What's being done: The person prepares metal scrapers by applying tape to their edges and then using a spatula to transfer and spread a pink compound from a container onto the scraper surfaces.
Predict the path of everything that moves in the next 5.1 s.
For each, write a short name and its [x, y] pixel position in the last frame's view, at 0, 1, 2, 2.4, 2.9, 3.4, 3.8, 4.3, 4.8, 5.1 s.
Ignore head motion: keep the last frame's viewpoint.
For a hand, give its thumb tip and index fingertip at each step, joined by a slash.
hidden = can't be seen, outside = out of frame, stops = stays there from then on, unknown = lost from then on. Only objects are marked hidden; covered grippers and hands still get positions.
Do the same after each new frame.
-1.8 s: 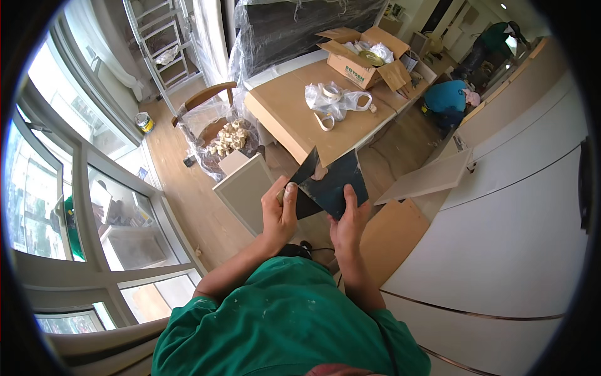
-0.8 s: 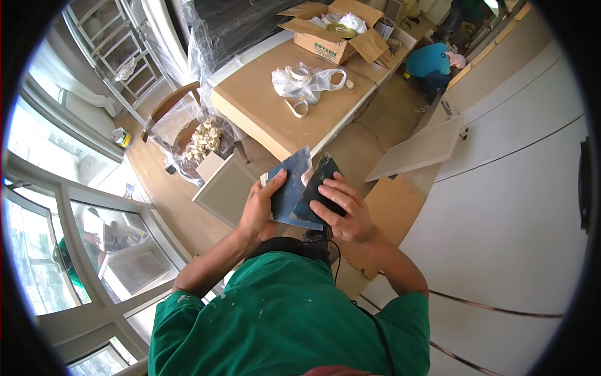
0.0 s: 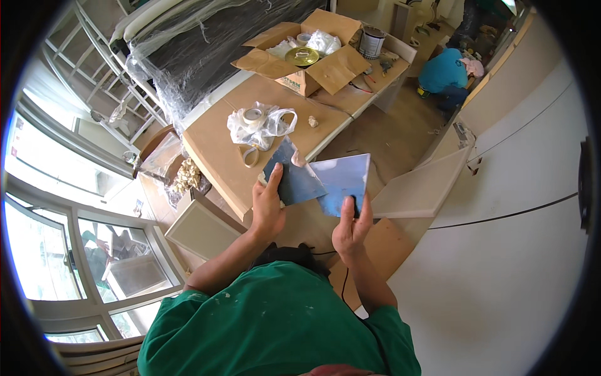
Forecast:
dark metal scraper blade with taped grip: [293, 177] [308, 80] [331, 97] [332, 101] [331, 102] [333, 102] [336, 112] [339, 108] stops
dark metal scraper blade: [342, 182] [395, 109] [374, 70] [370, 69] [370, 72] [375, 69] [369, 67] stops
left hand: [280, 165]/[287, 165] [290, 74]/[298, 76] [316, 92]/[315, 91] [322, 97]/[319, 96] [320, 99]/[318, 99] [321, 98]/[319, 98] [327, 109]/[324, 110] [330, 106]/[328, 106] stops
right hand: [348, 198]/[348, 180] [405, 104]/[401, 103] [378, 73]/[374, 69] [372, 71]/[369, 69] [373, 72]/[369, 71] [379, 67]/[375, 68] [373, 68]/[370, 68] stops

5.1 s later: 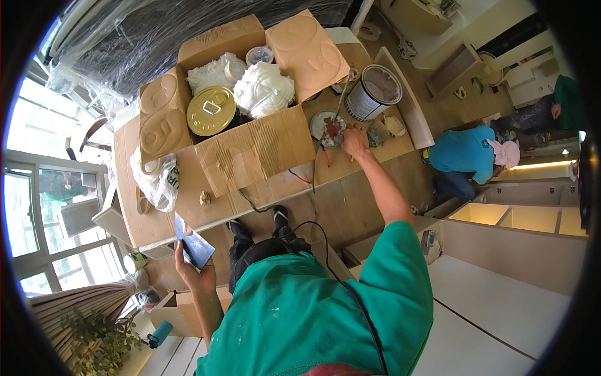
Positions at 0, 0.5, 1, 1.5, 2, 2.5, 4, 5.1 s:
dark metal scraper blade with taped grip: [194, 244] [197, 243] [199, 241] [222, 202] [191, 224] [164, 233] [181, 200] [206, 216]
dark metal scraper blade: [342, 133] [343, 130] [350, 133] [355, 169] [229, 227] [163, 245] [215, 268] [277, 223]
left hand: [179, 244]/[182, 235] [180, 241]/[184, 234] [181, 239]/[185, 232] [200, 192]/[210, 188] [173, 202]/[191, 198] [142, 214]/[160, 207] [149, 182]/[170, 184] [186, 241]/[195, 234]
right hand: [347, 138]/[342, 134] [347, 134]/[345, 131] [356, 135]/[352, 131] [366, 181]/[344, 165] [245, 253]/[215, 235] [184, 275]/[157, 256] [214, 273]/[219, 233] [323, 235]/[316, 204]

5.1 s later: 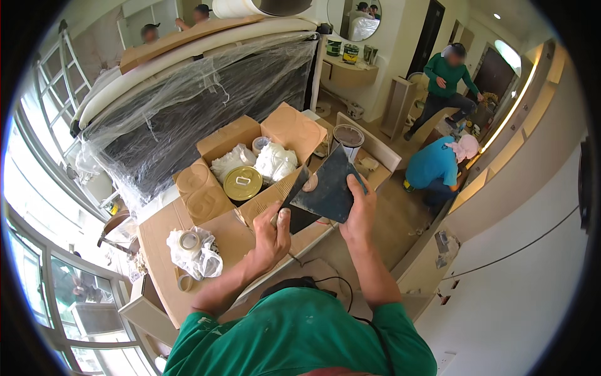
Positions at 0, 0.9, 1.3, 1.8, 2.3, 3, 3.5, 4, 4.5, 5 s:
dark metal scraper blade with taped grip: [295, 188] [263, 207] [256, 211] [244, 210] [261, 217] [260, 213] [286, 214] [280, 176] [218, 237] [142, 338]
dark metal scraper blade: [331, 188] [295, 198] [299, 183] [292, 194] [305, 189] [298, 205] [333, 186] [333, 157] [246, 219] [180, 334]
left hand: [283, 209]/[284, 213] [250, 195]/[259, 190] [245, 197]/[252, 196] [237, 199]/[244, 197] [246, 200]/[254, 196] [247, 198]/[253, 197] [271, 197]/[281, 194] [258, 171]/[264, 168] [193, 242]/[198, 238] [129, 341]/[133, 332]
right hand: [354, 175]/[344, 171] [305, 214]/[284, 213] [322, 202]/[294, 200] [313, 207]/[284, 204] [329, 209]/[299, 206] [322, 219]/[291, 215] [347, 199]/[320, 196] [346, 163]/[342, 138] [253, 223]/[234, 203] [174, 331]/[163, 320]

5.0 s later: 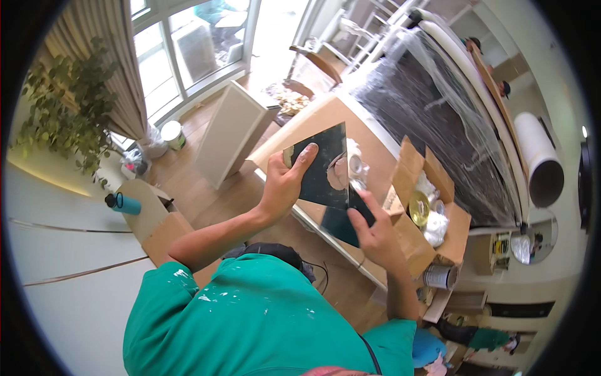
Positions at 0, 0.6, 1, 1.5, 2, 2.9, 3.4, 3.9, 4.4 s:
dark metal scraper blade with taped grip: [321, 167] [243, 133] [203, 72] [213, 88] [225, 71] [203, 37] [194, 18] [180, 21] [184, 14]
dark metal scraper blade: [346, 218] [281, 125] [250, 91] [254, 81] [207, 72] [191, 56] [183, 19] [173, 12] [171, 15]
left hand: [311, 147]/[316, 149] [218, 122]/[228, 122] [185, 71]/[194, 79] [209, 74]/[208, 86] [224, 61]/[232, 72] [214, 26]/[215, 37] [202, 10]/[201, 20] [194, 9]/[198, 18] [193, 5]/[192, 14]
right hand: [352, 213]/[353, 194] [296, 123]/[287, 129] [259, 87]/[267, 87] [259, 83]/[267, 84] [196, 85]/[190, 69] [174, 71]/[190, 49] [171, 27]/[183, 17] [161, 19]/[172, 12] [159, 22]/[172, 14]

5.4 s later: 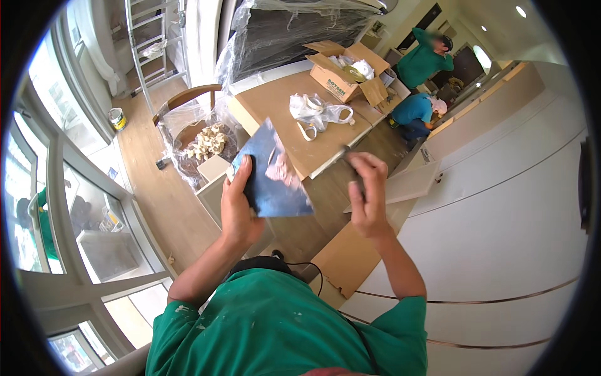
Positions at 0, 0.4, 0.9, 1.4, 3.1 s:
dark metal scraper blade with taped grip: [270, 175] [272, 167] [265, 158] [270, 207] [204, 155]
dark metal scraper blade: [353, 170] [317, 183] [328, 183] [355, 187] [279, 175]
left hand: [248, 159]/[258, 155] [250, 153]/[252, 154] [249, 170]/[239, 165] [247, 193]/[260, 209] [197, 138]/[206, 142]
right hand: [357, 184]/[354, 159] [326, 196]/[327, 163] [357, 177]/[349, 169] [374, 202]/[363, 179] [283, 188]/[281, 169]

